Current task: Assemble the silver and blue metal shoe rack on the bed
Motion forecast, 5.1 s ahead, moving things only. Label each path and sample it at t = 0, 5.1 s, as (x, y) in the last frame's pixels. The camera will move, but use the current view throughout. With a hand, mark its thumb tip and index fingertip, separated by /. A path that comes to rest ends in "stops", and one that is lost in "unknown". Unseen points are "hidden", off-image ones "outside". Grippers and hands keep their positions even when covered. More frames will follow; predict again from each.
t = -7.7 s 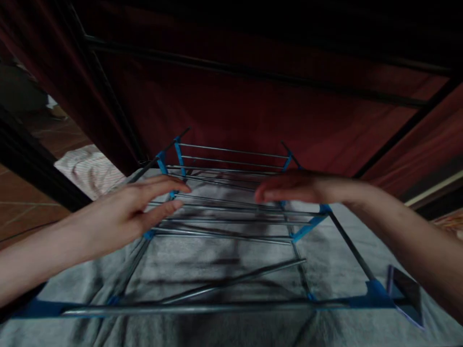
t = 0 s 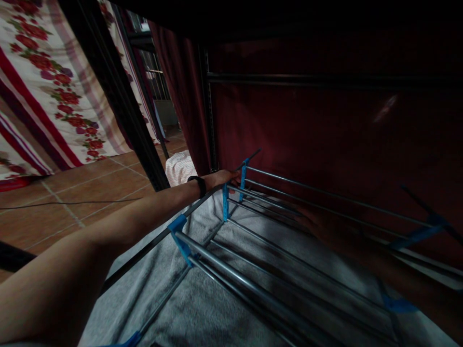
silver and blue metal shoe rack: (284, 251) (301, 258)
silver metal rod: (279, 277) (291, 280)
silver metal rod: (293, 226) (329, 234)
left hand: (243, 171)/(240, 182) (249, 267)/(245, 265)

